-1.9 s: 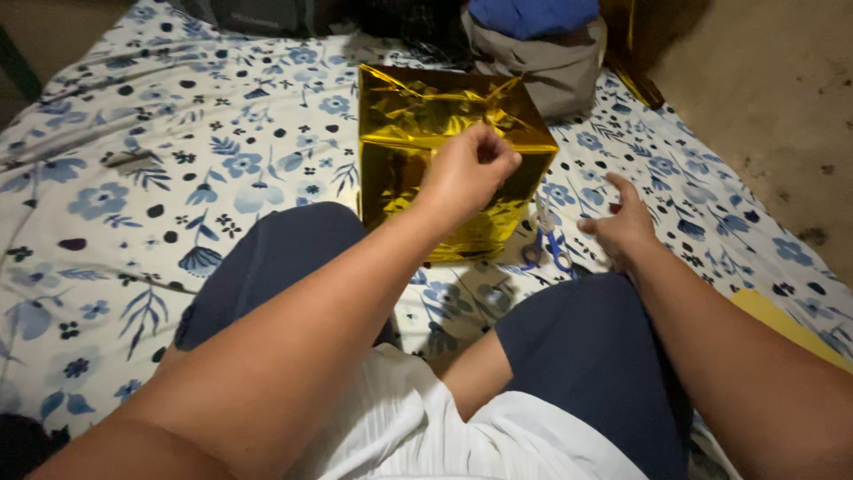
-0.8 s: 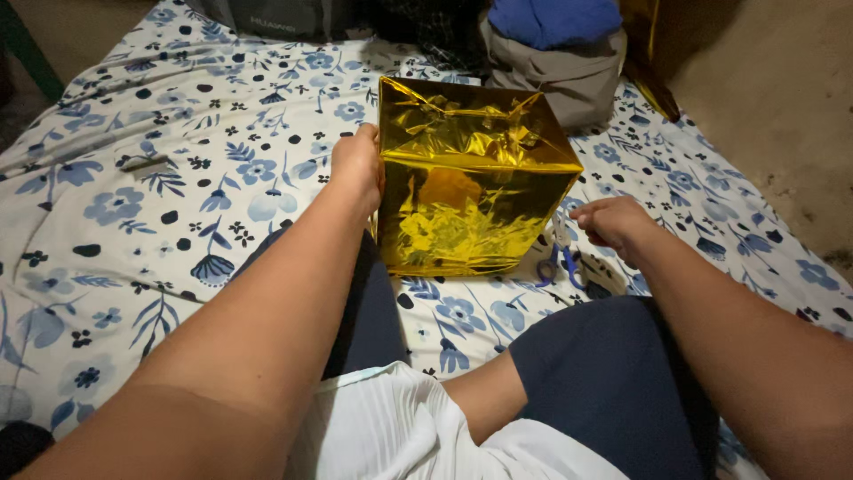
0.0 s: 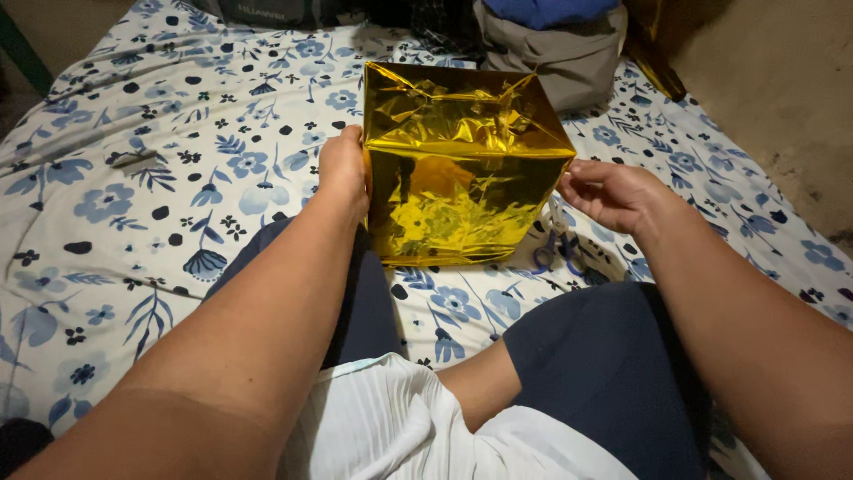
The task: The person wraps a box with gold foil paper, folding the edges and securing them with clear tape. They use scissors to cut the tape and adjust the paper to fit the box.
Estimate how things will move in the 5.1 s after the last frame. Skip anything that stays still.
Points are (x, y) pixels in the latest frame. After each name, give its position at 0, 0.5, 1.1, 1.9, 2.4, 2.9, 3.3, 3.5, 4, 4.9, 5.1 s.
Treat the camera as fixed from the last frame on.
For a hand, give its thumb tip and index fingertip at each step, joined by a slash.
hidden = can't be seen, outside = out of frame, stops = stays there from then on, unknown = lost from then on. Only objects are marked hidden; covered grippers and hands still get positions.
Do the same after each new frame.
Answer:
box wrapped in gold foil paper: (460, 161) (462, 160) (467, 158) (467, 165) (473, 174) (504, 192) (490, 185) (487, 186) (487, 166) (478, 201) (481, 164)
left hand: (355, 126)/(370, 137) (361, 125)/(375, 136) (360, 56)/(355, 64) (380, 129)/(375, 167) (392, 119)/(398, 162) (397, 141)/(435, 197) (363, 129)/(396, 179) (388, 121)/(428, 169) (367, 88)/(443, 125) (379, 127)/(439, 162) (373, 88)/(440, 117)
right hand: (574, 164)/(567, 162) (565, 163)/(565, 151) (587, 152)/(600, 158) (530, 156)/(525, 179) (538, 165)/(511, 205) (534, 152)/(505, 192) (537, 136)/(500, 168) (539, 132)/(497, 157) (559, 101)/(508, 112) (546, 142)/(506, 167) (587, 93)/(518, 116)

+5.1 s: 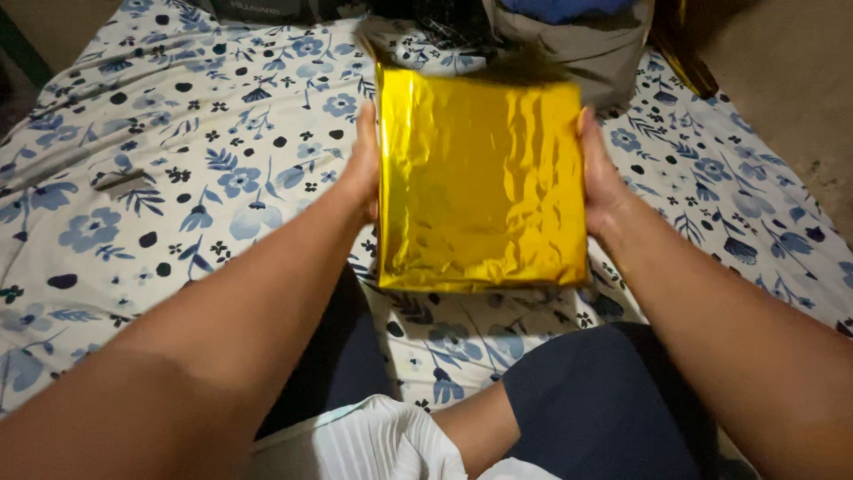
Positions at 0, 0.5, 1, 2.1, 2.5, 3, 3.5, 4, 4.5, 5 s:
box wrapped in gold foil paper: (480, 180) (479, 150) (487, 154) (471, 178) (473, 176) (475, 177) (473, 173) (475, 172) (462, 177) (470, 177)
left hand: (364, 104)/(437, 130) (365, 73)/(429, 88) (380, 68)/(431, 87) (454, 139)/(464, 115) (464, 146)/(474, 119) (479, 145)/(480, 108) (493, 138)/(480, 98) (500, 146)/(481, 93) (501, 136)/(486, 97) (481, 55)/(476, 64)
right hand: (592, 105)/(520, 128) (622, 100)/(533, 100) (615, 116)/(567, 107) (531, 144)/(517, 117) (512, 148)/(502, 118) (490, 148)/(492, 109) (528, 67)/(494, 81) (520, 112)/(512, 105) (494, 153)/(484, 112) (491, 149)/(478, 126)

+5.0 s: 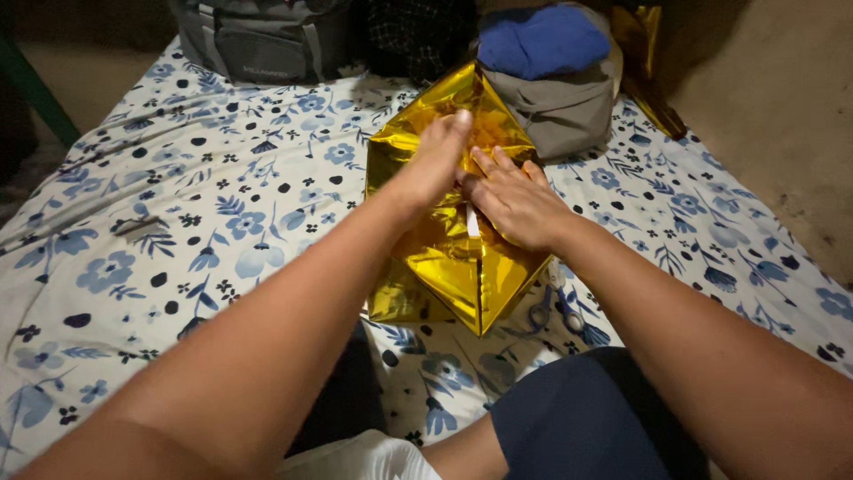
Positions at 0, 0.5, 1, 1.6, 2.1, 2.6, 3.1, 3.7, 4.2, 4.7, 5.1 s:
roll of clear tape: hidden hidden hidden hidden (562, 278) (565, 272) (564, 268) (629, 154) (563, 122) (520, 137) (513, 147)
blue-handled scissors: (556, 304) (556, 304) (556, 304) (560, 305) (588, 290) hidden hidden (592, 307) stops
left hand: (463, 109)/(461, 115) (482, 180)/(472, 142) (493, 190)/(498, 161) (488, 191)/(496, 163) (485, 190)/(497, 161) (492, 187)/(501, 160) (489, 185)/(497, 160) (486, 191)/(502, 155) (491, 191)/(502, 145) (491, 204)/(495, 185) (487, 198)/(491, 188)
right hand: (477, 190)/(465, 169) (498, 157)/(491, 123) (553, 112)/(527, 114) (549, 285)/(581, 300) (585, 281)/(600, 294) (559, 272)/(576, 279) (574, 263)/(577, 271) (626, 146)/(601, 159) (559, 121)/(539, 136) (523, 140)/(510, 150) (518, 153)/(506, 159)

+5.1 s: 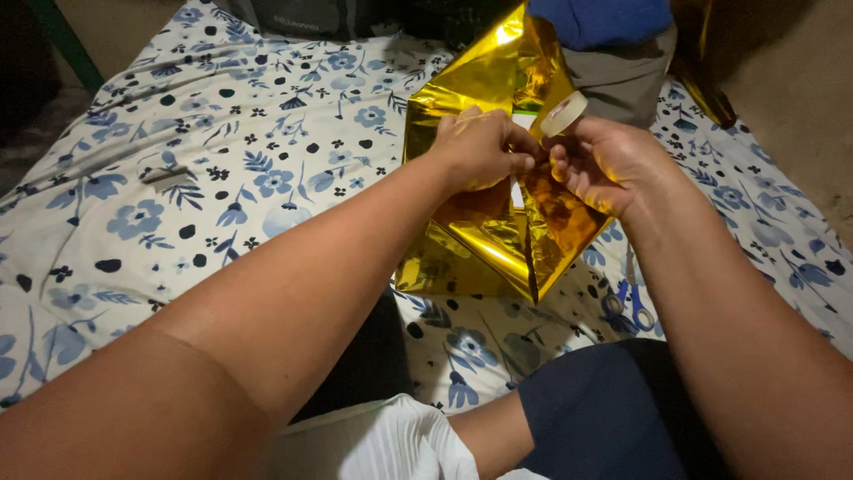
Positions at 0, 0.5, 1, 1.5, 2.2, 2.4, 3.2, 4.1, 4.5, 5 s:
roll of clear tape: (564, 115) (561, 130) (560, 133) (560, 135) (558, 157) (555, 159) (591, 167) (577, 185) stops
left hand: (530, 168)/(535, 157) (528, 128)/(525, 145) (537, 138)/(528, 150) (534, 138)/(529, 150) (525, 136)/(523, 156) (527, 133)/(523, 147) (527, 131)/(523, 148) (526, 133)/(519, 141) (527, 132)/(523, 148) (523, 133)/(514, 142)
right hand: (567, 123)/(553, 128) (560, 134)/(550, 124) (557, 135)/(550, 127) (557, 138)/(552, 124) (566, 143)/(572, 122) (564, 154)/(578, 120) (600, 182)/(610, 164) (668, 241)/(665, 237) (612, 295)/(626, 310) (623, 289)/(627, 304)

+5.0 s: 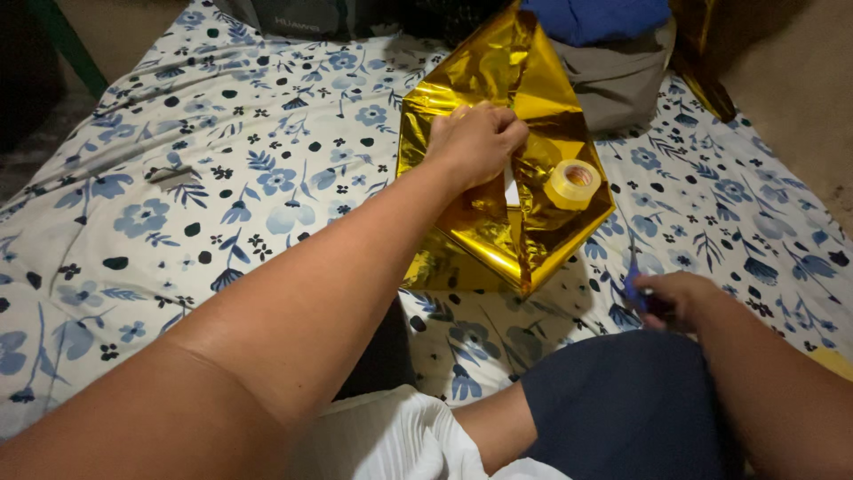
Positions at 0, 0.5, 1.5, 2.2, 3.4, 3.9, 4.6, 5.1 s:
roll of clear tape: (574, 183) (573, 176) (570, 171) (567, 167) (563, 166) (558, 168) (549, 154) (515, 152)
blue-handled scissors: (636, 283) (701, 176) (716, 163) (661, 136) (657, 127) (650, 128) (663, 128) (641, 143)
left hand: (523, 127)/(514, 136) (530, 116)/(523, 117) (529, 110)/(521, 110) (530, 104)/(526, 126) (530, 103)/(527, 122) (536, 102)/(533, 120) (521, 91)/(525, 114) (519, 88)/(533, 109)
right hand: (626, 283)/(630, 298) (712, 208)/(698, 217) (719, 198)/(720, 179) (686, 165)/(697, 144) (677, 147)/(697, 133) (673, 151)/(695, 135) (695, 150)/(701, 148) (687, 159)/(634, 173)

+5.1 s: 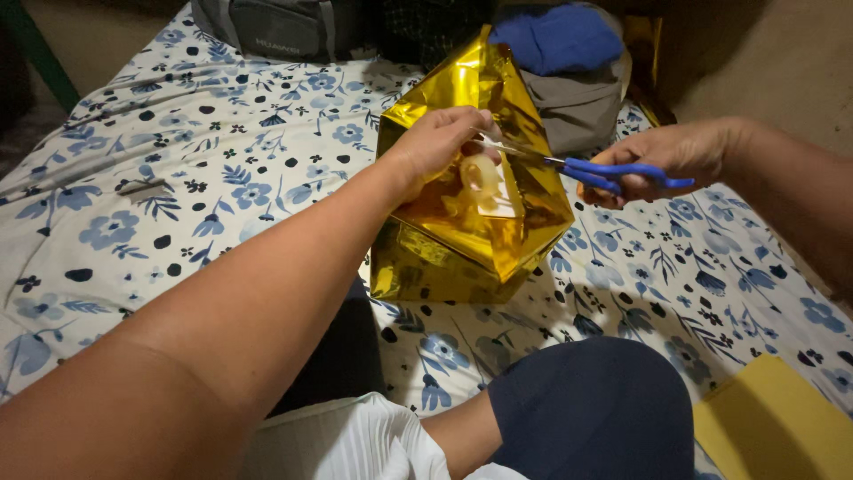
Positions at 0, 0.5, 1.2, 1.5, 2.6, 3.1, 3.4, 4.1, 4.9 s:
roll of clear tape: (480, 177) (466, 172) (465, 171) (466, 172) (471, 167) (468, 173) (469, 168) (466, 169) (460, 168)
blue-handled scissors: (581, 168) (577, 171) (562, 167) (557, 166) (555, 159) (554, 160) (553, 165) stops
left hand: (482, 120)/(495, 138) (479, 123)/(493, 142) (481, 113)/(495, 136) (485, 113)/(500, 136) (482, 111)/(499, 134) (479, 107)/(497, 132) (479, 106)/(498, 130) (479, 104)/(497, 130) (469, 97)/(489, 115)
right hand: (630, 184)/(588, 197) (623, 192)/(583, 197) (597, 195)/(581, 184) (597, 193)/(580, 181) (593, 189)/(589, 185) (592, 192)/(587, 186) (589, 194)/(586, 187) (586, 189)/(585, 187) (586, 190)/(588, 193)

